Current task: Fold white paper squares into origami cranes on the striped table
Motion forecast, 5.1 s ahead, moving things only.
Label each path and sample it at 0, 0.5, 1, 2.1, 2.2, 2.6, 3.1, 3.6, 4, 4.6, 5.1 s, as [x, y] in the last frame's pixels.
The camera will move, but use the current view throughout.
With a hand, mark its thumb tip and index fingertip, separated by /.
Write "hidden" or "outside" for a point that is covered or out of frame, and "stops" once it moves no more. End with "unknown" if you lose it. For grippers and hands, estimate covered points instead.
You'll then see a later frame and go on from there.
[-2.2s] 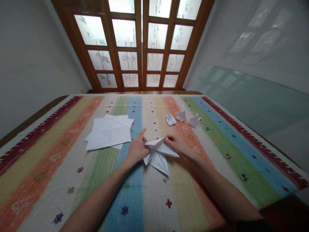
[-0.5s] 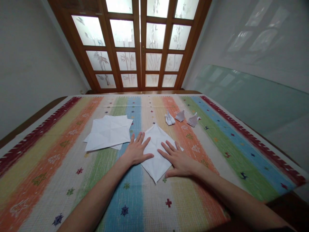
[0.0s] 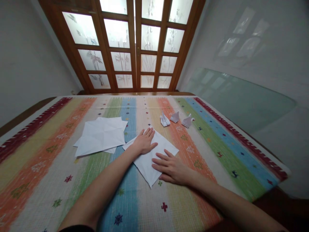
creased white paper square: [151, 153] [151, 154] [151, 148] [114, 123] [107, 128] [108, 130] [106, 131] stops
white origami crane: [165, 121] [165, 121] [165, 121] [165, 121] [165, 121] [164, 120] [156, 128] [146, 137] [142, 140] [146, 138] [150, 143]
left hand: [157, 144]/[154, 132] [153, 161]/[160, 151] [142, 179]/[147, 156] [99, 132]/[98, 140] [93, 134]/[88, 138] [109, 135]/[104, 126] [130, 135]/[125, 128] [144, 140]/[143, 142] [144, 140]/[142, 145] [148, 144]/[144, 142] [145, 145]/[146, 147]
right hand: [159, 179]/[151, 167] [160, 176]/[153, 171] [166, 163]/[163, 165] [165, 127]/[166, 126] [165, 126]/[167, 122] [163, 124]/[164, 119] [154, 134]/[154, 128] [146, 143]/[149, 137] [144, 147]/[146, 147] [148, 145]/[146, 147] [148, 145]/[150, 144]

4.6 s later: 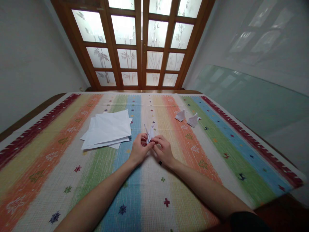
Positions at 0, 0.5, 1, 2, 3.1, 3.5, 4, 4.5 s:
white origami crane: [150, 135] [154, 140] [153, 137] [153, 139] [152, 138] [153, 137] [154, 140] [154, 145]
left hand: [153, 141]/[148, 139] [149, 142]/[150, 144] [151, 143]/[147, 145] [150, 143]/[148, 137] [149, 139]/[152, 139] [157, 147]/[153, 136] [151, 142]/[150, 139] [150, 146]/[154, 142]
right hand: [153, 142]/[150, 144] [152, 142]/[154, 141] [153, 143]/[157, 144] [153, 141]/[157, 135] [156, 137]/[154, 138] [153, 142]/[153, 142] [155, 138]/[157, 141] [154, 140]/[156, 144]

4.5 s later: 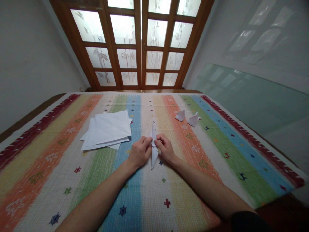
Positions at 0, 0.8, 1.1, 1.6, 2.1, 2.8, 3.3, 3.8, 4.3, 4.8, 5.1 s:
left hand: [150, 146]/[154, 142] [152, 142]/[149, 138] [150, 140]/[149, 139] [151, 142]/[146, 135] [151, 142]/[146, 142] [145, 146]/[149, 148] [144, 146]/[148, 150] [146, 149]/[147, 154] [148, 148]/[151, 147] [146, 143]/[149, 143] [149, 141]/[148, 136]
right hand: [154, 140]/[156, 144] [152, 144]/[154, 139] [158, 136]/[157, 138] [154, 141]/[158, 140] [154, 142]/[157, 140] [159, 144]/[160, 147] [160, 145]/[159, 149] [155, 151]/[158, 155] [154, 151]/[151, 144] [158, 142]/[158, 143] [157, 137]/[159, 134]

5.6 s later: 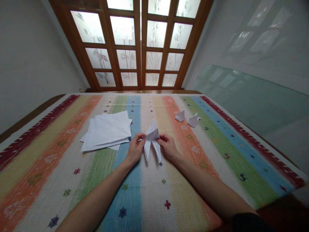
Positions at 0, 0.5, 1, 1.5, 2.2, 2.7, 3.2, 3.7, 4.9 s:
white origami crane: [152, 140] [151, 142] [152, 141] [152, 144] [151, 140] [152, 146] [150, 143] [147, 144] [158, 140]
left hand: [145, 140]/[146, 137] [145, 138]/[145, 142] [146, 141]/[148, 132] [146, 142]/[151, 144] [148, 143]/[150, 137] [147, 141]/[146, 140] [141, 138]/[146, 133] [143, 137]/[142, 144] [146, 140]/[139, 128]
right hand: [156, 140]/[156, 138] [155, 141]/[153, 138] [155, 141]/[155, 133] [158, 140]/[155, 141] [154, 143]/[153, 137] [155, 141]/[155, 140] [153, 145]/[155, 134] [154, 149]/[150, 145] [166, 129]/[167, 131]

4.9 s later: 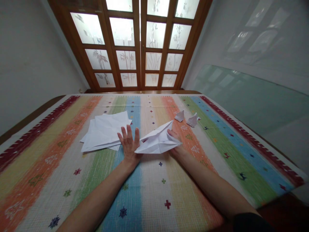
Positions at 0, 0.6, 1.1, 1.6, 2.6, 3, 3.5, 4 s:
white origami crane: [158, 140] [159, 143] [150, 139] [151, 135] [153, 140] [151, 140] [152, 140] [154, 140]
left hand: [146, 140]/[139, 128] [149, 145]/[153, 144] [136, 138]/[138, 143] [142, 136]/[135, 129] [152, 150]/[147, 136] [152, 152]/[141, 136] [156, 138]/[145, 126] [149, 132]/[145, 125]
right hand: [166, 129]/[166, 131] [166, 131]/[169, 126] [162, 141]/[158, 142] [166, 134]/[166, 130] [150, 136]/[148, 127] [159, 138]/[161, 128] [160, 139]/[164, 130] [168, 135]/[163, 132]

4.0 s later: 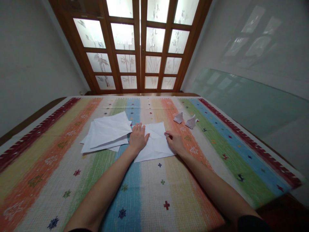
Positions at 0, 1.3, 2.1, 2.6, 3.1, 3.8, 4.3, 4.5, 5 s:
white origami crane: [153, 141] [116, 126] [115, 129] stops
white origami crane: [191, 122] [191, 122] [172, 126] [151, 134] [155, 137] [155, 137] [154, 138] [154, 138] [157, 138]
left hand: [148, 134]/[144, 126] [102, 124]/[98, 116] [147, 137]/[143, 124] [150, 139]/[147, 134] [151, 138]/[152, 135] [151, 140]/[149, 139] [153, 145]/[153, 134] [153, 143]/[153, 135] [159, 152]/[162, 154]
right hand: [167, 137]/[162, 134] [187, 124]/[195, 119] [172, 128]/[171, 128] [156, 140]/[157, 132] [154, 143]/[155, 141] [155, 142]/[159, 142] [157, 140]/[159, 137] [155, 142]/[156, 140] [160, 138]/[160, 134]

